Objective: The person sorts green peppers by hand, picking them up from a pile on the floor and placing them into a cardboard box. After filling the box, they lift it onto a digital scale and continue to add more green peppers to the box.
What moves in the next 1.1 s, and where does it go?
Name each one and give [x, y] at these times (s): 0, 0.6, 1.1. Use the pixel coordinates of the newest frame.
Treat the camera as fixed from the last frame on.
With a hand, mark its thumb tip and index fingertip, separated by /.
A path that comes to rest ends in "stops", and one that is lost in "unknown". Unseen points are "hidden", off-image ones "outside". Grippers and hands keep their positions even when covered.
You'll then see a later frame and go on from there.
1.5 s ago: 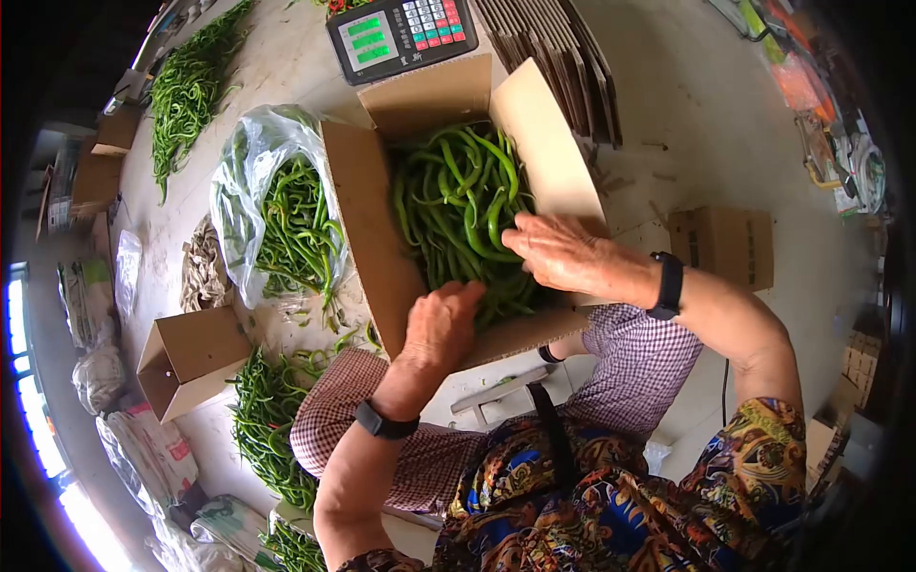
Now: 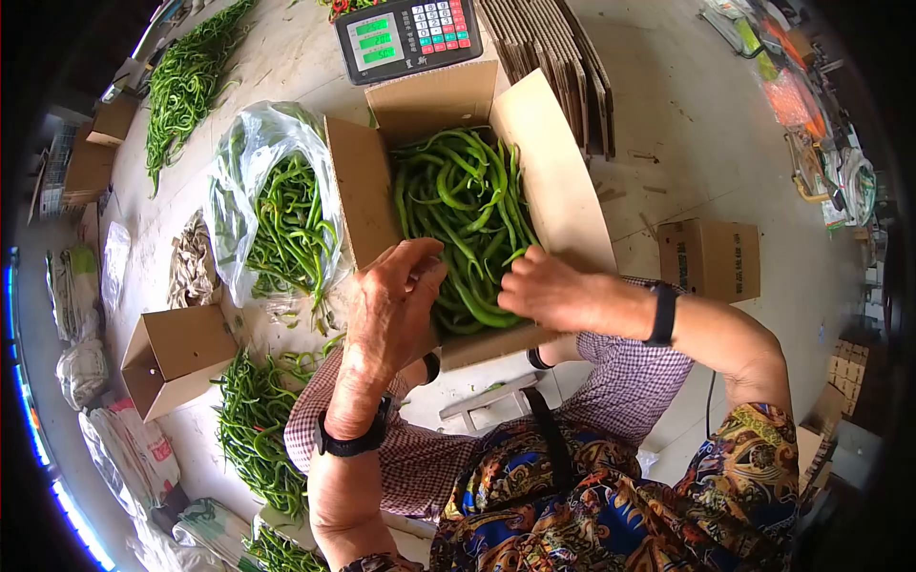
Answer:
bunch of curved green peppers: [484, 297] [474, 157] [462, 152]
left hand: [439, 271]/[434, 248] [439, 253]/[425, 216] [391, 244]/[389, 222]
right hand: [531, 308]/[517, 300] [499, 161]/[471, 160] [455, 154]/[455, 148]

